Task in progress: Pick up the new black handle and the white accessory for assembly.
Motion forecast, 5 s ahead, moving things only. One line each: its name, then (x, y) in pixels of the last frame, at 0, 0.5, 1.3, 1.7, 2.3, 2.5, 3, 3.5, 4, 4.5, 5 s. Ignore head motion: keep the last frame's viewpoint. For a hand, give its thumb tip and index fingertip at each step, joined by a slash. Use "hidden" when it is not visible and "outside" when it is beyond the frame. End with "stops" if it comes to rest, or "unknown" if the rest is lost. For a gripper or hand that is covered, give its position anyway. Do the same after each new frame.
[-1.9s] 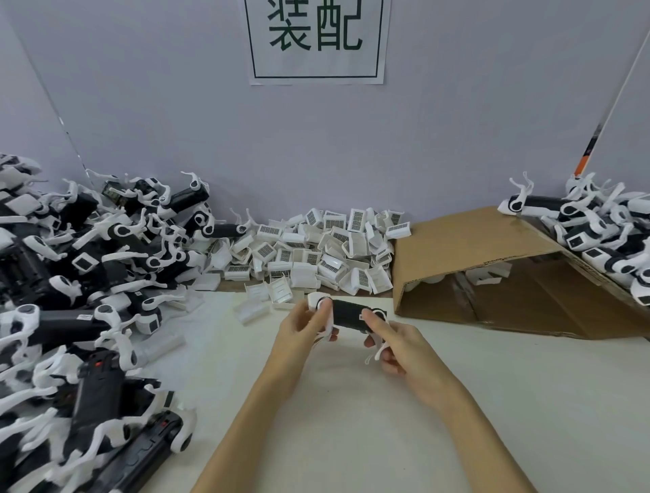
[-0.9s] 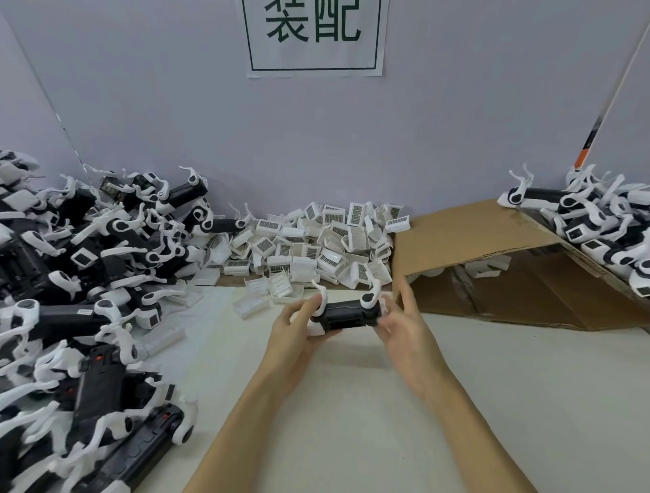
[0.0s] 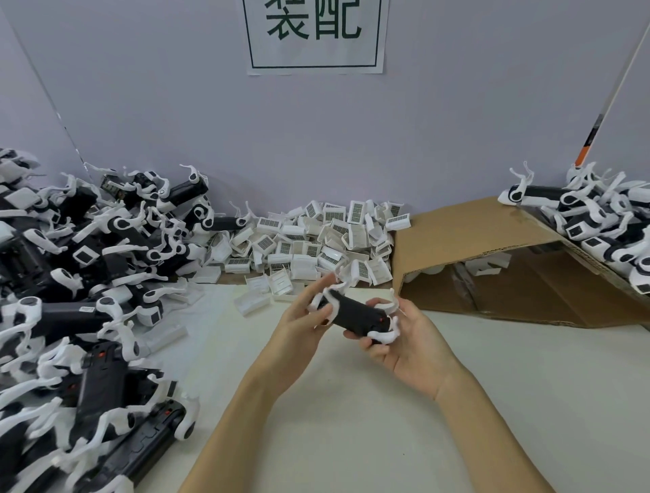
black handle with white legs: (357, 316) (340, 323) (334, 325) (347, 310) (344, 311) (332, 309) (302, 312) (290, 307) (317, 318) (330, 320) (336, 321)
white cover with barcode label: (379, 270) (379, 270) (379, 270) (379, 270) (379, 270) (379, 270) (379, 270) (369, 277) (369, 296) (350, 309) (351, 307)
left hand: (335, 307)/(338, 280) (314, 289)/(323, 301) (306, 286)/(318, 301) (343, 297)/(346, 289) (341, 296)/(330, 292) (322, 291)/(321, 292) (277, 280)/(287, 296) (259, 283)/(275, 294) (293, 284)/(304, 296) (292, 287)/(320, 296) (299, 288)/(325, 295)
right hand: (384, 296)/(364, 304) (366, 333)/(343, 307) (351, 319)/(342, 304) (354, 323)/(344, 288) (342, 326)/(349, 290) (347, 313)/(350, 294) (335, 297)/(329, 288) (360, 289)/(358, 284) (369, 301)/(375, 281) (361, 298)/(362, 279) (368, 292)/(366, 286)

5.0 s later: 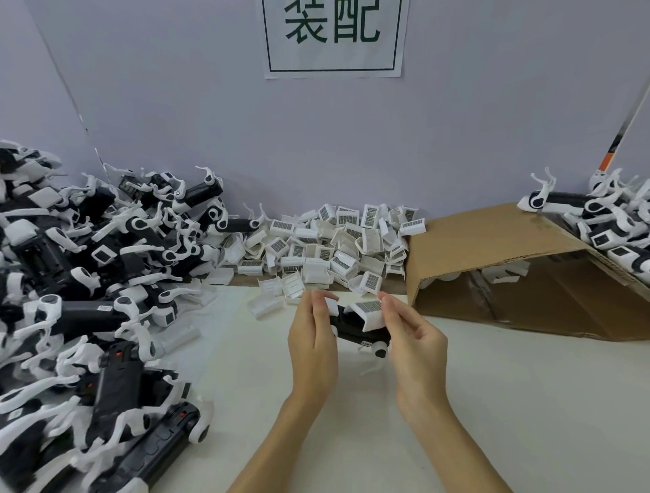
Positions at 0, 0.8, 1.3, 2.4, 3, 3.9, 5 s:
black handle with white legs: (352, 327) (349, 331) (346, 329) (357, 339) (357, 315) (364, 305) (357, 309)
white cover with barcode label: (369, 313) (351, 317) (348, 318) (363, 333) (367, 324) (376, 303) hidden
left hand: (316, 293)/(342, 300) (319, 293)/(340, 305) (305, 287)/(337, 309) (338, 298)/(344, 310) (360, 321)/(347, 297) (358, 308)/(332, 294) (371, 311)/(349, 299)
right hand: (386, 299)/(383, 292) (368, 316)/(357, 301) (340, 343)/(347, 301) (369, 314)/(346, 322) (353, 332)/(358, 310) (374, 327)/(378, 292) (367, 330)/(365, 293)

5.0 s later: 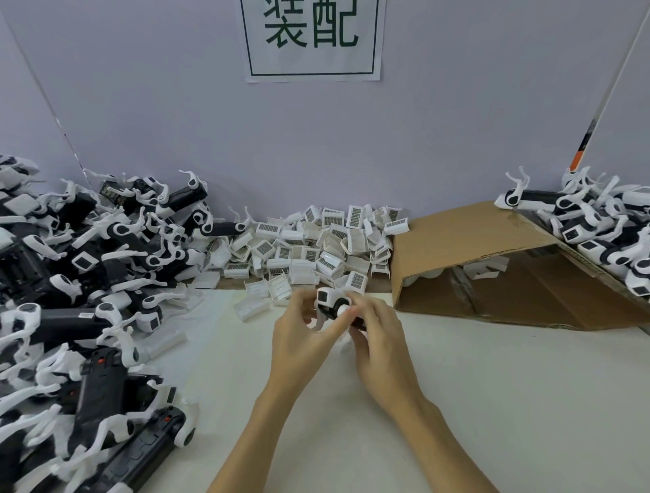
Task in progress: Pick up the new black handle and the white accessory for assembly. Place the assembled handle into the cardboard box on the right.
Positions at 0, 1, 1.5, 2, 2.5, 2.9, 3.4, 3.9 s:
black handle with white legs: (340, 308) (295, 337) (360, 254) hidden hidden hidden hidden hidden
white cover with barcode label: hidden (293, 337) (362, 243) hidden hidden hidden hidden hidden
black handle with white legs: (133, 299) (133, 299) (133, 299) (133, 299) (130, 298) (274, 255) (353, 311) (344, 308)
left hand: (353, 309)/(332, 298) (238, 290)/(277, 309) (227, 296)/(272, 289) (248, 294)/(284, 304) (158, 300)/(156, 293) (277, 262)/(294, 250) (337, 292)/(338, 286) (323, 296)/(321, 282)
right hand: (352, 328)/(348, 292) (320, 366)/(316, 317) (378, 245)/(369, 257) (356, 301)/(339, 303) (332, 320)/(319, 325) (353, 304)/(338, 306) (373, 296)/(373, 283) (370, 294)/(363, 304)

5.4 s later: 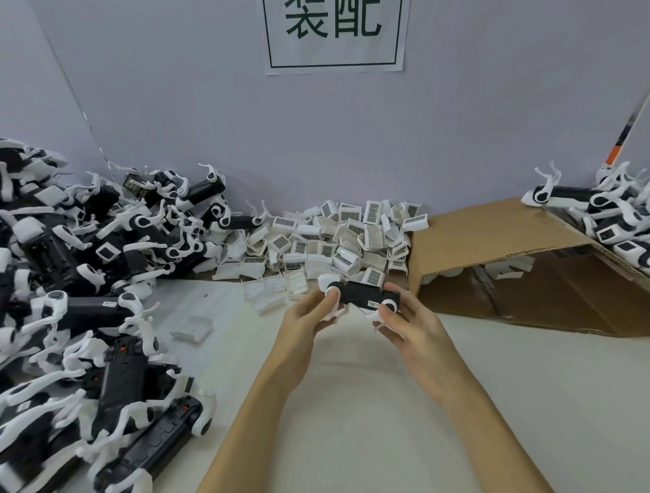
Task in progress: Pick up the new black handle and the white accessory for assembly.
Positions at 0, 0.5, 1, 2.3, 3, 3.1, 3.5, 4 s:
black handle with white legs: (360, 295) (358, 299) (354, 296) (366, 317) (371, 329) (380, 328) (355, 325) (311, 290)
left hand: (336, 289)/(344, 301) (334, 288)/(345, 295) (336, 286)/(340, 283) (337, 284)/(350, 291) (363, 296)/(364, 305) (377, 310)/(369, 308) (345, 294)/(333, 332) (303, 279)/(295, 293)
right hand: (379, 309)/(379, 286) (376, 309)/(372, 292) (369, 321)/(368, 292) (415, 303)/(389, 298) (419, 295)/(385, 320) (434, 290)/(388, 315) (375, 309)/(366, 328) (373, 296)/(365, 273)

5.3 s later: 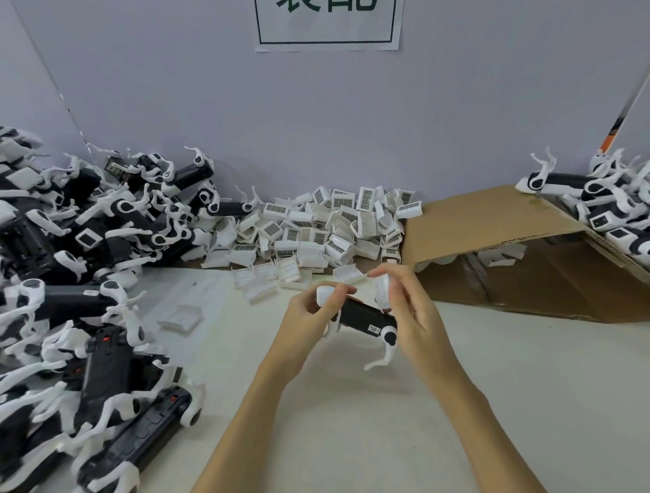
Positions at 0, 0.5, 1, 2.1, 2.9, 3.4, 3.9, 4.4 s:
black handle with white legs: (360, 317) (360, 322) (353, 315) (348, 315) (347, 316) (353, 308) (356, 304) (359, 301)
white cover with barcode label: (383, 292) (404, 289) (359, 300) (350, 304) (349, 305) (357, 298) (363, 307) (366, 305)
left hand: (341, 280)/(354, 289) (328, 269)/(354, 299) (327, 269)/(346, 276) (320, 268)/(333, 309) (319, 268)/(337, 310) (324, 271)/(336, 272) (350, 306)/(351, 285) (362, 298)/(353, 280)
right hand: (387, 283)/(372, 271) (382, 300)/(402, 276) (363, 318)/(356, 282) (341, 323)/(347, 288) (342, 323)/(346, 290) (367, 322)/(363, 281) (359, 311)/(355, 284) (367, 307)/(362, 286)

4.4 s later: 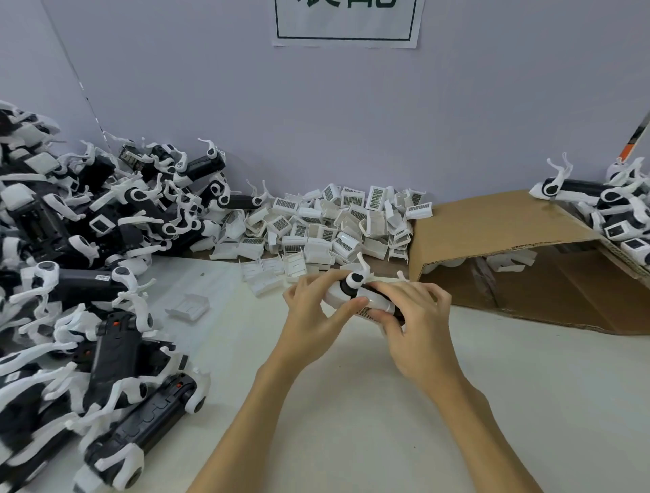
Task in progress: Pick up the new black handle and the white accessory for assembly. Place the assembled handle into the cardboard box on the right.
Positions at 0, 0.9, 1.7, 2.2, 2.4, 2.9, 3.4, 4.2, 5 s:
black handle with white legs: (366, 299) (349, 296) (372, 293) (351, 272) (348, 272) (357, 278) (361, 286) hidden hidden
white cover with barcode label: (373, 303) (364, 301) (380, 290) (354, 263) (350, 263) (360, 269) (368, 277) hidden hidden
left hand: (369, 296)/(361, 278) (363, 287)/(345, 289) (367, 291)/(358, 276) (334, 271)/(344, 278) (328, 271)/(338, 278) (333, 270)/(341, 280) (345, 274)/(351, 284) (308, 264)/(341, 290) unknown
right hand: (373, 306)/(369, 285) (355, 317)/(366, 279) (373, 313)/(378, 288) (392, 287)/(392, 263) (386, 289)/(382, 268) (395, 282)/(392, 296) (389, 290)/(373, 293) (478, 201)/(456, 210) (360, 311)/(348, 309)

